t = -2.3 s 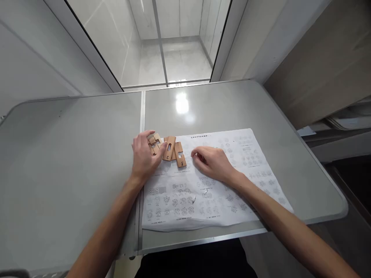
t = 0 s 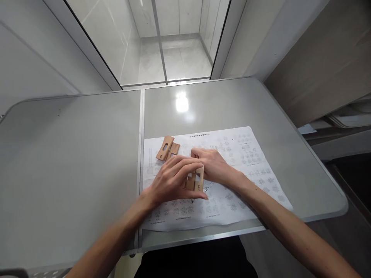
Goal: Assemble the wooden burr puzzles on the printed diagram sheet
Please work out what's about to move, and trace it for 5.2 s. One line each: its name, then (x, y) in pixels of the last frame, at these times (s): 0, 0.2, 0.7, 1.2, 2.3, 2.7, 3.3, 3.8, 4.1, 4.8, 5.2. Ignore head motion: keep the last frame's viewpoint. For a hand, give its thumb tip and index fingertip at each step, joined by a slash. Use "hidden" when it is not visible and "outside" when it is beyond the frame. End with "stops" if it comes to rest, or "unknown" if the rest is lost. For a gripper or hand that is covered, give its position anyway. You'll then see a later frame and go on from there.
small light notched wooden block: (199, 179) (201, 180) (197, 170) (182, 156) (194, 167) (198, 152) (198, 153) (194, 160) (193, 166) (191, 169) (189, 172)
small light notched wooden block: (191, 181) (193, 182) (190, 170) (177, 159) (187, 168) (190, 167) (190, 164) (189, 167) stops
small light notched wooden block: (186, 183) (188, 184) (184, 173) (172, 162) (180, 169) (184, 168) (187, 167) (189, 172) (191, 174) (190, 176) (195, 166)
left hand: (207, 200)/(206, 168) (210, 201)/(206, 171) (205, 181)/(197, 162) (190, 164)/(181, 149) (186, 182)/(187, 158) (191, 182)/(193, 156) (196, 181)/(196, 153) (190, 179)/(192, 147) (192, 184)/(195, 148) (190, 185)/(195, 150) (189, 185)/(194, 153)
right hand: (191, 162)/(191, 167) (196, 157)/(186, 154) (198, 149)/(193, 151) (197, 151)/(193, 153) (192, 183)/(190, 159) (196, 164)/(195, 145) (200, 166)/(194, 143) (199, 174)/(188, 148) (200, 183)/(187, 155) (196, 186)/(184, 157) (194, 189)/(183, 159)

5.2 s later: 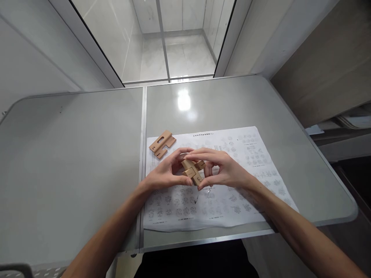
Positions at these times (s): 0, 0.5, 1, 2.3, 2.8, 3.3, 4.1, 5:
small light notched wooden block: (192, 172) (191, 174) (193, 164) (193, 165) (190, 156) (179, 150) (184, 154) (194, 164)
small light notched wooden block: (193, 170) (193, 172) (202, 162) (196, 175) (191, 167) (176, 160) (185, 160) (193, 161)
small light notched wooden block: (198, 167) (199, 167) (205, 168) hidden (194, 175) (194, 166) (202, 163) (196, 170)
left hand: (193, 186)/(198, 153) (191, 190)/(199, 154) (191, 168)/(199, 151) (193, 161)/(195, 158) (188, 153)/(191, 151) (174, 141)/(182, 147) (200, 172)/(188, 148) (200, 172)/(199, 155)
right hand: (197, 190)/(186, 159) (196, 192)/(183, 162) (192, 181)/(189, 151) (196, 164)/(192, 163) (197, 156)/(195, 155) (191, 180)/(188, 157) (202, 167)/(192, 152) (193, 175)/(189, 163)

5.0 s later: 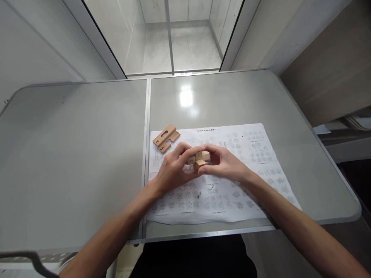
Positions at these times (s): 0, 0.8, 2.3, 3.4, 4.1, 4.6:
small light notched wooden block: (199, 158) (197, 158) (257, 126) (253, 131) stops
small light notched wooden block: (198, 155) (197, 157) (252, 123) (252, 130) stops
small light notched wooden block: (200, 164) (197, 169) (249, 129) (248, 135) stops
flat wooden slat with oval slot: (165, 134) (165, 134) (165, 134) (167, 129) (169, 135) (184, 144)
flat wooden slat with side notch: (169, 141) (169, 141) (169, 141) (171, 137) (174, 140) (187, 150)
left hand: (204, 166)/(203, 149) (208, 178)/(203, 150) (197, 158)/(196, 143) (176, 142)/(178, 135) (176, 142)/(170, 129) (187, 155)/(185, 136)
right hand: (197, 169)/(193, 157) (202, 158)/(204, 166) (252, 123)/(244, 130) (207, 140)/(207, 147) (205, 140)/(205, 148) (203, 141)/(203, 149)

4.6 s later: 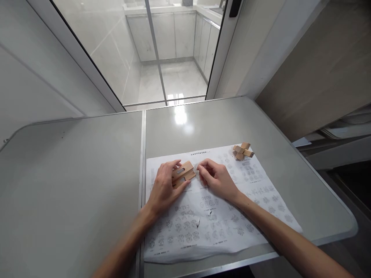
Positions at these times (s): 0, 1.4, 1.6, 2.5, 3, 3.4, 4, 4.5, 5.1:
flat wooden slat with oval slot: (182, 170) (180, 171) (178, 170) (167, 158) (168, 158) (169, 159) (180, 160) (182, 160) (174, 159)
flat wooden slat with side notch: (185, 178) (185, 183) (185, 183) (184, 187) (188, 187) (190, 174) (190, 168) (191, 168) (186, 170)
left hand: (186, 180)/(182, 162) (180, 173)/(179, 172) (178, 171)/(177, 173) (164, 163)/(168, 157) (165, 164)/(167, 155) (166, 166)/(169, 155) (178, 174)/(179, 157) (182, 177)/(182, 157) (171, 172)/(173, 156)
right hand: (199, 167)/(200, 174) (194, 173)/(196, 179) (194, 175)/(194, 179) (188, 190)/(185, 180) (189, 190)/(191, 188) (193, 177)/(190, 179) (196, 169)/(193, 174) (196, 168)/(193, 173) (191, 180)/(197, 188)

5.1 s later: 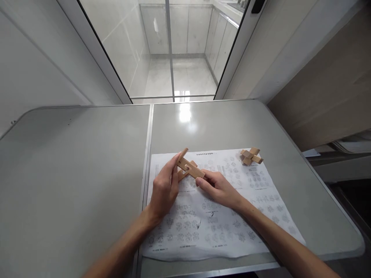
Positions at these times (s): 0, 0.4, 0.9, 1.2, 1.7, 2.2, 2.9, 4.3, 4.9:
flat wooden slat with oval slot: (181, 157) (183, 157) (183, 157) (188, 159) (191, 160) (191, 159) (194, 162) (201, 172) (200, 172)
left hand: (176, 170)/(180, 154) (179, 170)/(183, 153) (180, 170)/(182, 154) (183, 173)/(188, 156) (186, 174)/(190, 157) (187, 175)/(190, 157) (186, 175)/(193, 158) (191, 180)/(196, 170) (190, 180)/(195, 172)
right hand: (196, 179)/(201, 188) (196, 180)/(203, 189) (197, 179)/(207, 188) (197, 182)/(211, 193) (197, 182)/(210, 193) (197, 182)/(212, 195) (199, 183)/(214, 196) (195, 182)/(208, 195) (195, 181)/(208, 197)

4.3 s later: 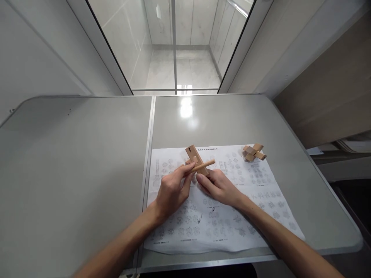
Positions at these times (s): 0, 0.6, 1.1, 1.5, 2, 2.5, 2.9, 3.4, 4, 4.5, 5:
left hand: (192, 174)/(198, 164) (192, 173)/(197, 165) (193, 173)/(198, 166) (194, 175)/(199, 169) (194, 175)/(199, 171) (193, 176)/(198, 172) (193, 177)/(197, 173) (192, 174)/(196, 171) (195, 177)/(198, 176) (194, 176)/(197, 177) (195, 175)/(198, 171)
right hand: (196, 176)/(209, 189) (196, 175)/(208, 190) (203, 168)/(205, 182) (204, 169)/(210, 185) (205, 170)/(211, 185) (205, 170)/(206, 182) (204, 172)/(209, 184) (200, 169)/(204, 182) (203, 171)/(211, 184) (204, 172)/(208, 184) (210, 163)/(209, 177)

